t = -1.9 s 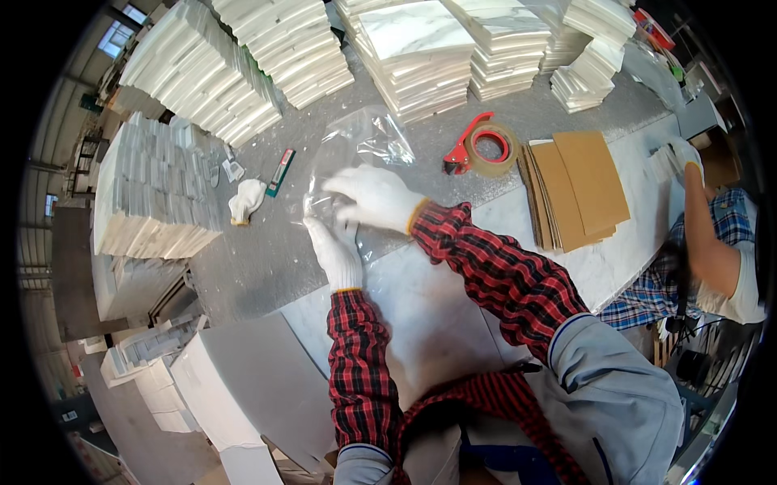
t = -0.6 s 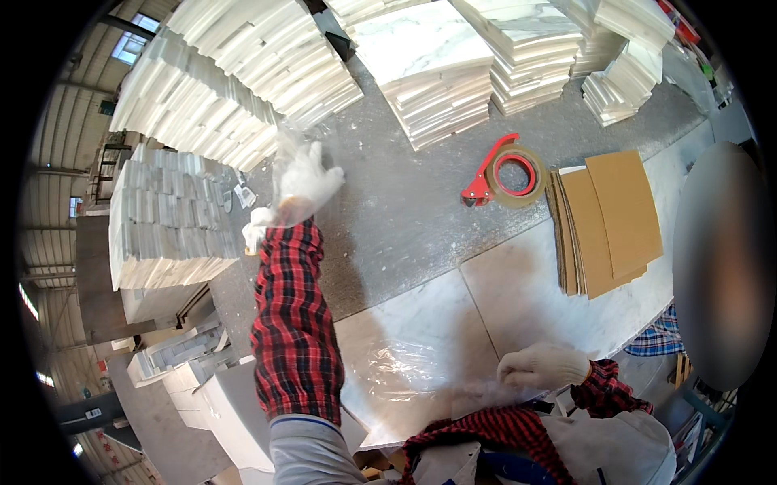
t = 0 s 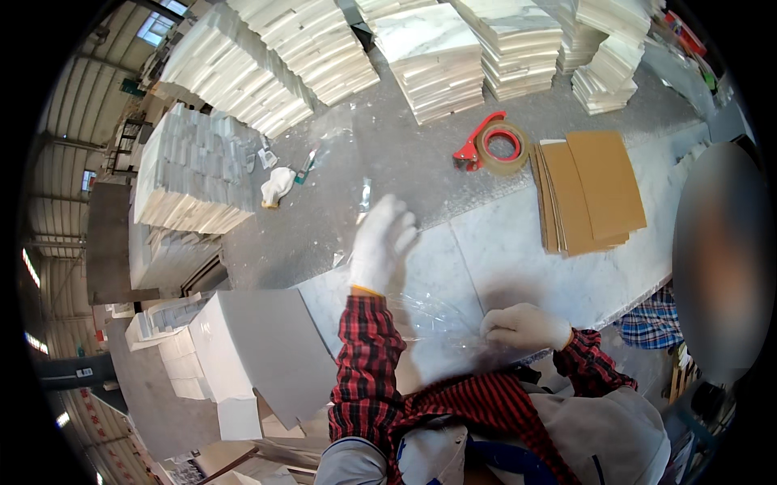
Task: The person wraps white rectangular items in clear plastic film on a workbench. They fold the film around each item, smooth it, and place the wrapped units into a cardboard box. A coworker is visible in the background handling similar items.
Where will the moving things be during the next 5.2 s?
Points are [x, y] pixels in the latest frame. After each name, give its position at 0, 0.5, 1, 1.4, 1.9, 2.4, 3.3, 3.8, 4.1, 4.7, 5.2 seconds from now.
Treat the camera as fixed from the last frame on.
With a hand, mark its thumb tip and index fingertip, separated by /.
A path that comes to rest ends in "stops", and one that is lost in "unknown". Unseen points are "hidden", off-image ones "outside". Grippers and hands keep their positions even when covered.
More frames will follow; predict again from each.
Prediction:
clear plastic film sheet: [437, 325] [423, 312] [444, 337] [477, 322] [469, 342] [450, 331] [475, 371] [447, 319] [452, 320] [441, 313] [447, 297]
left hand: [389, 207]/[392, 198] [352, 300]/[333, 285] [387, 292]/[382, 292] [442, 328]/[437, 318] [453, 353]/[450, 348] [401, 359]/[363, 330] [457, 403]/[457, 402] [410, 316]/[393, 300] [410, 310]/[391, 299] [390, 298]/[375, 285] [457, 311]/[458, 290]
right hand: [492, 335]/[490, 336] [494, 337]/[489, 334] [516, 404]/[506, 403] [494, 387]/[494, 387] [523, 395]/[512, 387] [485, 342]/[477, 335] [498, 375]/[486, 361] [471, 297]/[467, 272] [469, 288]/[468, 265] [444, 269]/[442, 247] [452, 250]/[444, 226]

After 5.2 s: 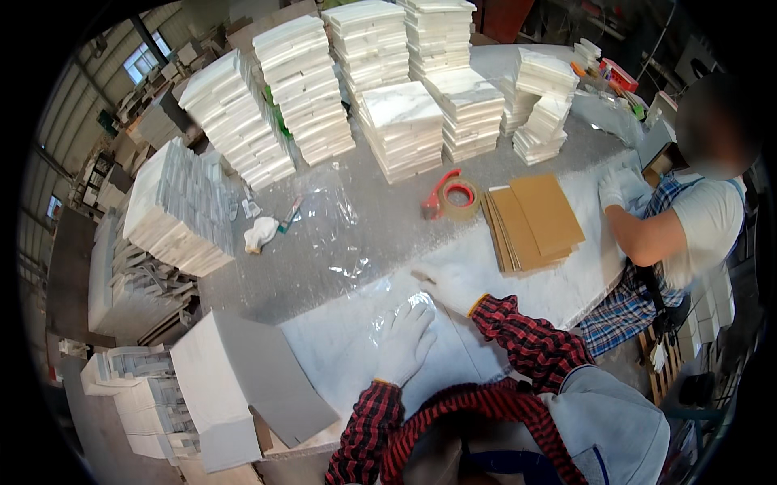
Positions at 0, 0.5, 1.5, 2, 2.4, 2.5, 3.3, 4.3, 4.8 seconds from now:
clear plastic film sheet: [419, 333] [407, 330] [407, 330] [407, 330] [407, 330] [407, 330] [408, 328] [406, 346] [422, 368]
white marble tile: [404, 113] [403, 112] [408, 209] [419, 356] [424, 366] [424, 367] [426, 361] stops
left hand: [433, 336]/[431, 317] [434, 330]/[432, 311] [428, 328]/[430, 309] [400, 316]/[392, 283] [389, 324]/[369, 291] [387, 323]/[365, 294] [386, 325]/[368, 304] [392, 362]/[387, 354] [410, 410]/[410, 400]
right hand: [422, 285]/[414, 265] [424, 113]/[412, 108] [439, 222]/[434, 204] [439, 358]/[435, 352] [448, 374]/[429, 365] [440, 374]/[417, 364] [424, 377]/[412, 364] [434, 343]/[422, 339] [458, 365]/[456, 364]

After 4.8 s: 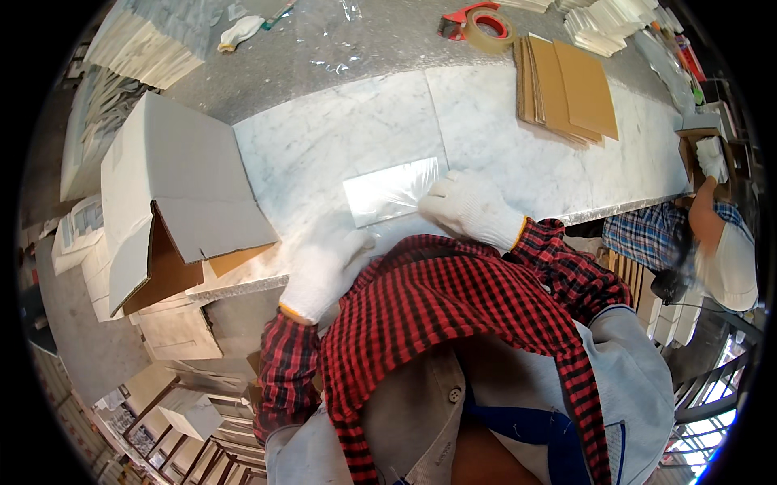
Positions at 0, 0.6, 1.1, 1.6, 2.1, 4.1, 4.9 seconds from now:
clear plastic film sheet: [392, 204] [395, 206] [393, 204] [401, 214] [401, 214] [401, 214] [420, 249]
white marble tile: hidden hidden hidden outside outside [393, 191] [408, 190]
left hand: [364, 253]/[368, 238] [330, 200]/[323, 185] [337, 202]/[328, 187] [428, 220]/[432, 176] [427, 207]/[431, 175] [366, 187]/[340, 153] [409, 214]/[408, 150]
right hand: [438, 211]/[435, 209] [439, 221]/[438, 218] [441, 222]/[439, 217] [452, 234]/[443, 231] outside [420, 194]/[425, 146] [479, 245]/[471, 249]

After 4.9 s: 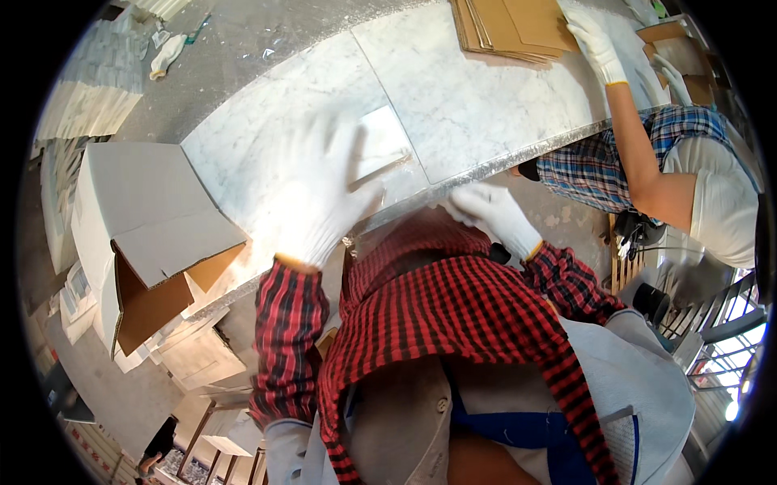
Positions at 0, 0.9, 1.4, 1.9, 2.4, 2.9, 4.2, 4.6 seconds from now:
clear plastic film sheet: [401, 212] [409, 196] [345, 115] [351, 128] [347, 129] [345, 130] [341, 110] [330, 114]
left hand: [365, 177]/[344, 112] [327, 211]/[346, 165] [302, 157]/[308, 153] [299, 152]/[303, 152] [301, 153]/[292, 146] [297, 155]/[291, 149] [333, 154]/[340, 130] [284, 141]/[296, 128]
right hand: [452, 192]/[447, 199] [425, 215]/[402, 216] [351, 9]/[344, 18] [367, 105]/[361, 74] [372, 102]/[365, 74] [366, 102]/[358, 84] [415, 171]/[398, 106] [374, 155]/[344, 133]

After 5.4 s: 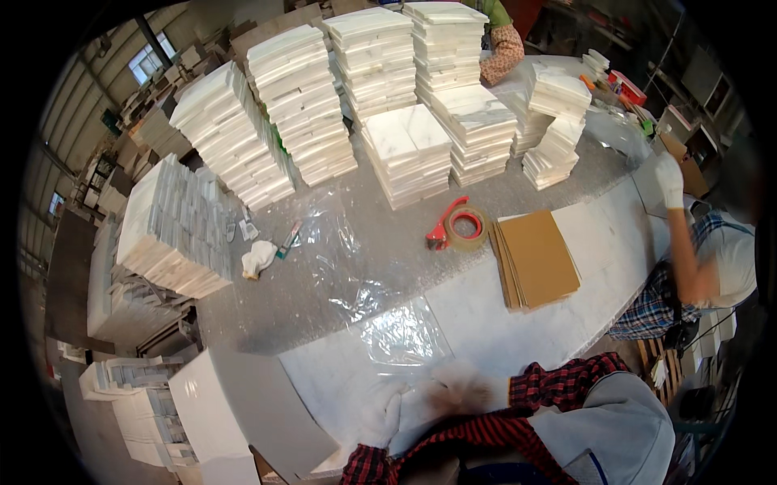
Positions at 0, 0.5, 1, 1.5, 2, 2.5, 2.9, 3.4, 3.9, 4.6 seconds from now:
clear plastic film sheet: [403, 342] [403, 342] [403, 342] [403, 342] [403, 342] [403, 342] [403, 342] [403, 342] [399, 356] [399, 370]
white marble tile: [388, 135] [377, 132] [378, 150] [374, 145] [429, 430] [427, 409] [424, 410] [429, 403] stops
left hand: [399, 395]/[406, 387] [402, 404]/[405, 392] [403, 399]/[409, 389] [403, 400]/[407, 386] [398, 388]/[404, 378] [382, 379]/[399, 376] [420, 425]/[411, 385] [395, 419]/[368, 396] [363, 406]/[350, 394] [374, 407]/[355, 380]
right hand: [437, 401]/[428, 388] [363, 141]/[378, 116] [366, 153]/[371, 128] [362, 149]/[373, 128] [441, 427]/[405, 409] [425, 416]/[390, 413] [450, 403]/[418, 380] [466, 370]/[459, 354] [425, 349]/[433, 313] [459, 388]/[443, 365]

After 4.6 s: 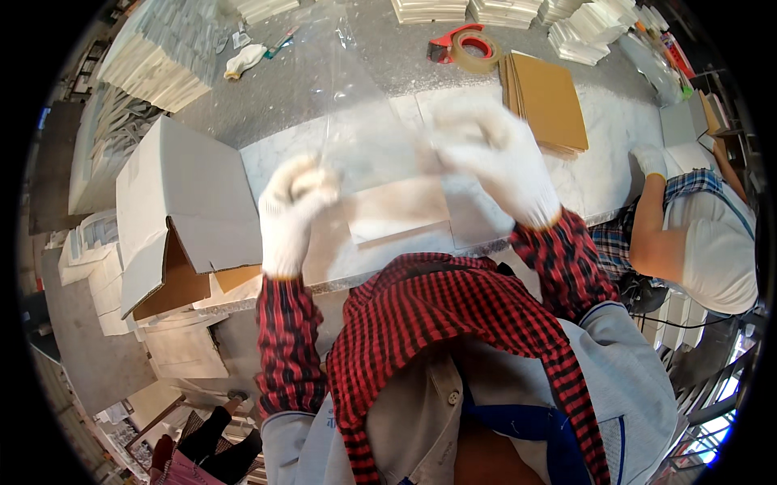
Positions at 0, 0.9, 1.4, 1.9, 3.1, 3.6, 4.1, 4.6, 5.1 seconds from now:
clear plastic film sheet: [370, 152] [405, 227] [404, 240] [404, 240] [404, 240] [404, 240] [405, 276] [404, 152] [393, 144]
white marble tile: outside outside outside outside [398, 210] stops
left hand: [329, 192]/[315, 157] [403, 256]/[413, 246] [384, 267]/[389, 256] [389, 279]/[395, 273] [368, 237]/[372, 176] [362, 215]/[337, 173] [356, 258]/[349, 206] [357, 178]/[363, 184] [351, 163]/[359, 164]
right hand: [442, 150]/[426, 124] [434, 287]/[414, 284] outside outside [432, 231]/[404, 176] [464, 184]/[457, 167] [432, 296]/[422, 302] [466, 110]/[461, 96] [422, 141]/[443, 105]

